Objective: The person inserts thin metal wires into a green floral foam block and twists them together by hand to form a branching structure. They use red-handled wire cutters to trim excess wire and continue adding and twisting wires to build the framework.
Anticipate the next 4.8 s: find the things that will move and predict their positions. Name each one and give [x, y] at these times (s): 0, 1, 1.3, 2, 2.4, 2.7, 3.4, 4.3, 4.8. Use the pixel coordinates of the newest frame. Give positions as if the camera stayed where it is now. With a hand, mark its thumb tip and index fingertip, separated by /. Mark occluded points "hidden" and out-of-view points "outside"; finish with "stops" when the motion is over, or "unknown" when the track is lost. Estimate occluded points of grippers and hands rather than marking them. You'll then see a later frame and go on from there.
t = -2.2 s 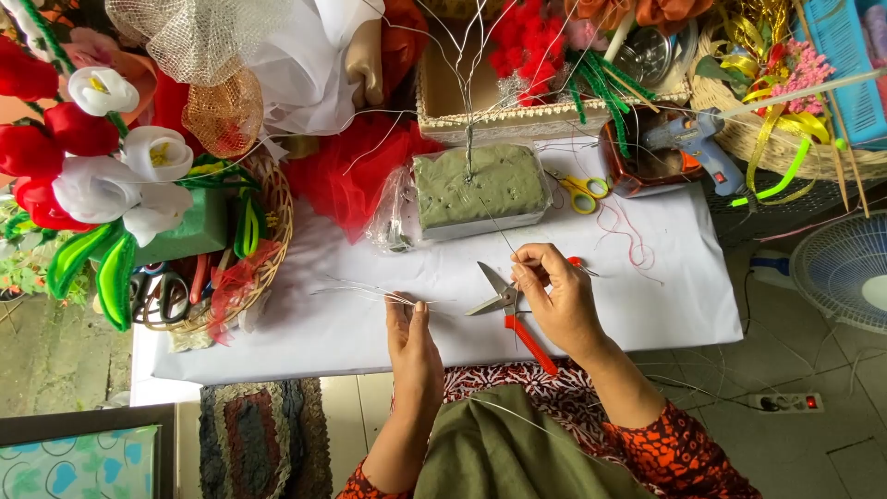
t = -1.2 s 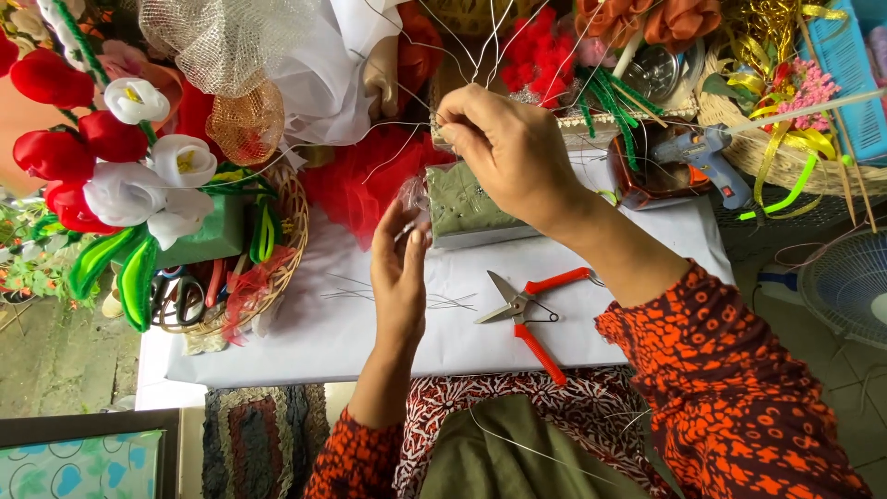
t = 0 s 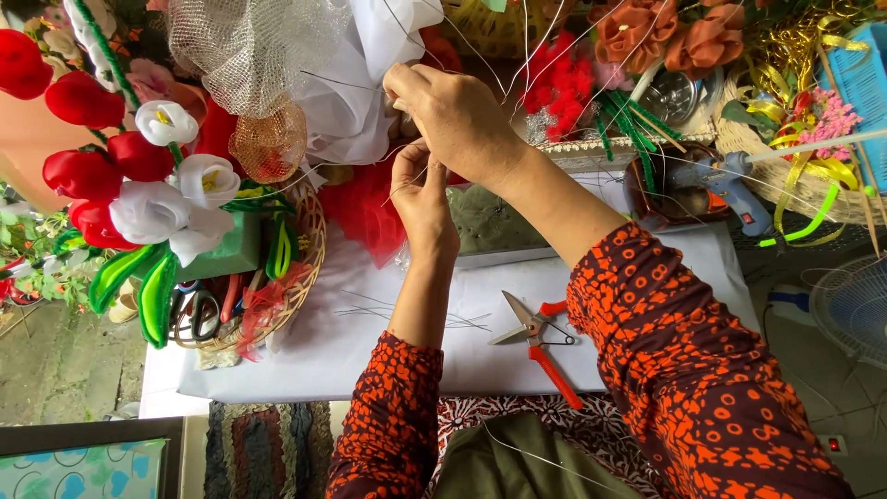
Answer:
short thin wire piece: [363, 86] [432, 134] [433, 137] [431, 136] [409, 122] [402, 102] [421, 129] [439, 127] [433, 125]
branching wire tree frame: [504, 105] [501, 123] [501, 123] [500, 122] [506, 115] [502, 112] [504, 125] stops
right hand: [403, 99]/[401, 101] [465, 164]/[459, 142] [465, 159]/[462, 144] [464, 151]/[457, 143] [415, 124]/[412, 110] [427, 120]/[426, 117] [466, 164]/[458, 159] [464, 157]/[454, 160] [461, 167]/[457, 159]

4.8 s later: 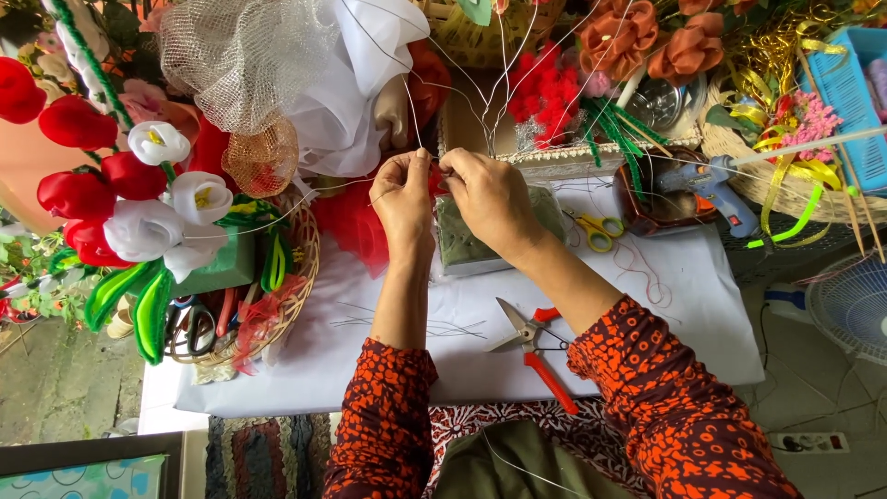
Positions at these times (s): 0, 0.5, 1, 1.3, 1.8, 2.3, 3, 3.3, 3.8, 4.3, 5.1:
short thin wire piece: [419, 139] [414, 139] [412, 143] [410, 142] [398, 132] [447, 151] [503, 148] [597, 226] [505, 173] [476, 161] [469, 161]
left hand: [426, 150]/[432, 159] [419, 151]/[426, 160] [420, 148]/[426, 161] [422, 146]/[428, 159] [405, 140]/[429, 149] [406, 150]/[427, 148] [417, 160]/[427, 147] stops
right hand: [448, 179]/[443, 171] [449, 175]/[445, 165] [450, 164]/[446, 161] [447, 166]/[443, 164] [439, 149]/[438, 152] [489, 168]/[477, 165] [546, 169]/[526, 165] [621, 230]/[612, 225] [546, 181]/[526, 180] [524, 166]/[500, 163] [517, 164]/[494, 164]

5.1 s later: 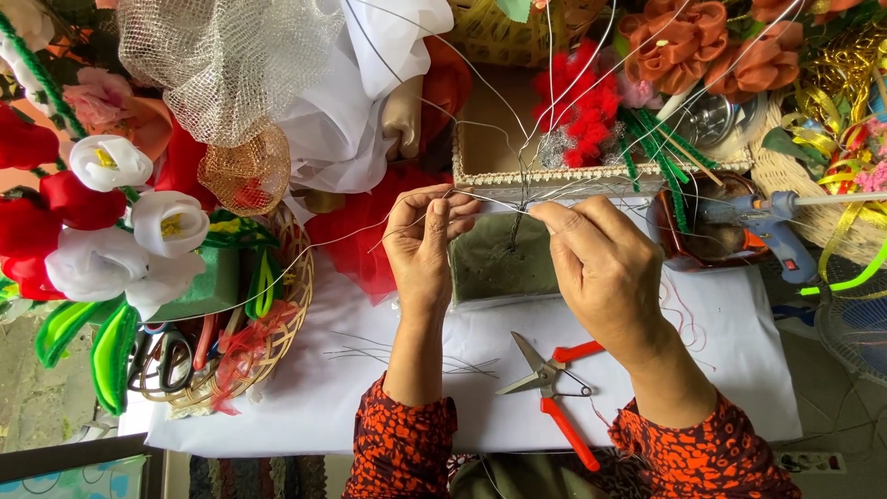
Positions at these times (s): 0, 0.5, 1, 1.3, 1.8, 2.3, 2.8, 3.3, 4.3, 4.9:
short thin wire piece: [502, 204] [494, 199] [469, 195] [440, 187] [457, 190] [478, 209] [460, 194] [457, 194] [462, 196] [455, 200]
left hand: [437, 197]/[442, 188] [428, 200]/[426, 163] [444, 208]/[443, 170] [451, 213]/[454, 178] [452, 212]/[454, 178] [446, 210]/[448, 176] [443, 201]/[448, 174] [443, 207]/[417, 195] [444, 199]/[437, 192] [440, 202]/[432, 202]
right hand: [562, 212]/[533, 210] [553, 211]/[523, 206] [507, 213]/[502, 199] [472, 200]/[480, 193] [495, 216]/[486, 210] [526, 207]/[501, 197] [473, 218]/[463, 195] [475, 220]/[465, 203] [489, 208]/[476, 200] [469, 215]/[466, 203]

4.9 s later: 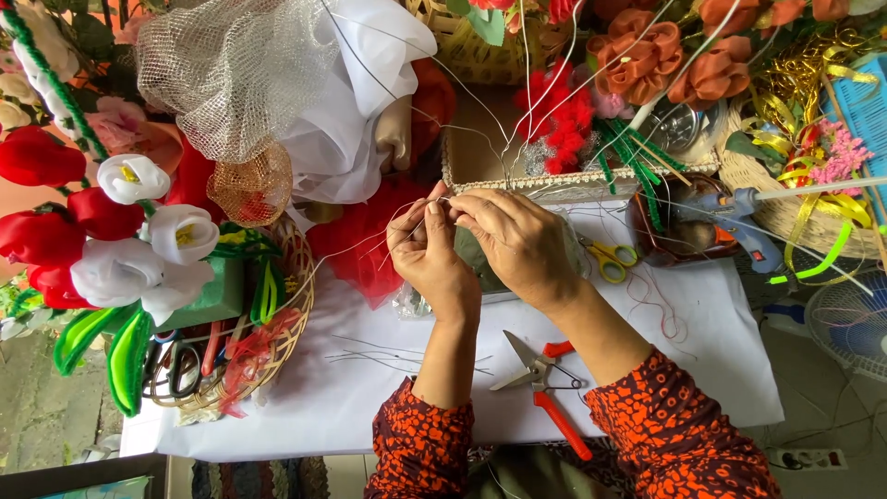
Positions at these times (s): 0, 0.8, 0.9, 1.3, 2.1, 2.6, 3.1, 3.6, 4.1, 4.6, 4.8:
short thin wire piece: [443, 202] [443, 199] [440, 201] [427, 202] [433, 169] [436, 157] [442, 166] [416, 182] [421, 182] [408, 185] [404, 185]
branching wire tree frame: [506, 166] [506, 161] [503, 163] [498, 164] [520, 154] [526, 152] [528, 157] [525, 153] [521, 154] [515, 153] [509, 151]
left hand: [431, 205]/[423, 206] [436, 205]/[426, 208] [435, 209]/[428, 209] [435, 209]/[425, 201] [429, 205]/[426, 196] [440, 203]/[422, 190] [436, 192]/[425, 188] [437, 187]/[425, 187] [438, 192]/[424, 184] [424, 196]/[425, 191] [420, 194]/[422, 194]
right hand: [456, 214]/[453, 204] [450, 210]/[454, 207] [448, 211]/[452, 207] [429, 214]/[429, 190] [425, 174]/[427, 168] [432, 163]/[440, 162] [457, 179]/[458, 165] [434, 181]/[432, 186] [432, 192]/[432, 167] [430, 187]/[441, 180] [427, 184]/[441, 178]

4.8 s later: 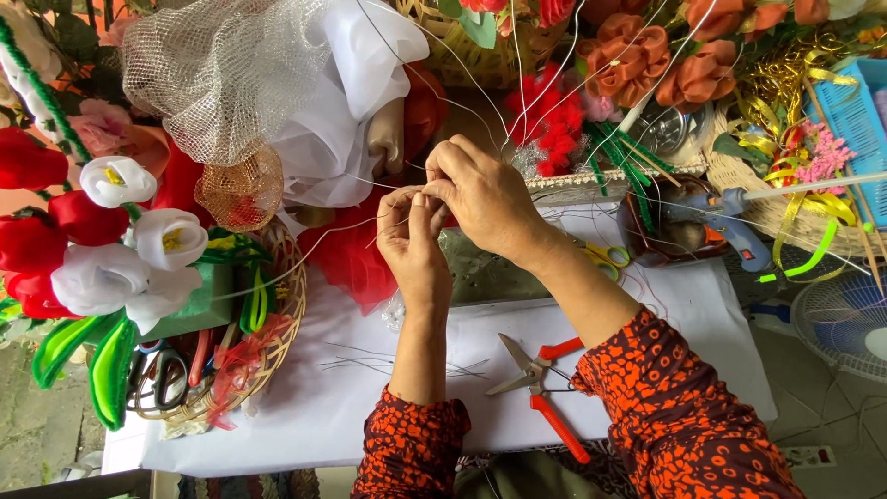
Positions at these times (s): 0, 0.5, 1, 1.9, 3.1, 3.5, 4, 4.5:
short thin wire piece: [399, 187] [407, 189] [401, 192] [435, 158] [433, 174] [431, 166] [442, 162] [440, 163]
branching wire tree frame: [504, 152] [508, 158] [509, 157] [521, 158] [507, 164] stops
right hand: [423, 186]/[436, 180] [431, 193]/[438, 180] [430, 195]/[441, 185] [432, 146]/[443, 180] [441, 201]/[445, 213] [446, 192]/[450, 207] stops

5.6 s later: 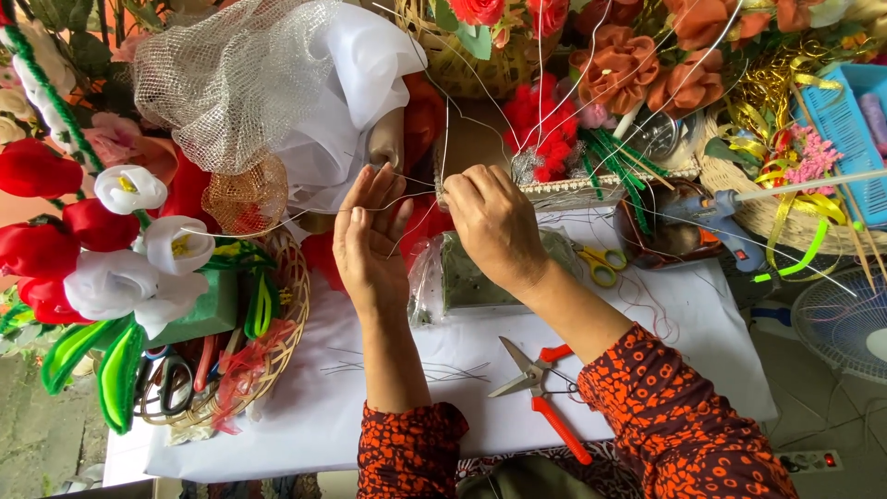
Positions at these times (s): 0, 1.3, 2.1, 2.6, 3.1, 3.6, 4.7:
short thin wire piece: [443, 164] [437, 168] [437, 168] [437, 168] [437, 168] [437, 172] [414, 177]
left hand: [360, 211]/[369, 171] [338, 210]/[337, 177] [344, 256]/[334, 227] [375, 290]/[374, 260] [372, 283]/[369, 253] [406, 216]/[405, 185] [393, 198]/[415, 189]
right hand: [448, 193]/[451, 195] [496, 263]/[497, 245] [547, 420]/[562, 329] [587, 399]/[582, 348] [566, 400]/[567, 340] [461, 231]/[459, 203] [441, 196]/[432, 189]

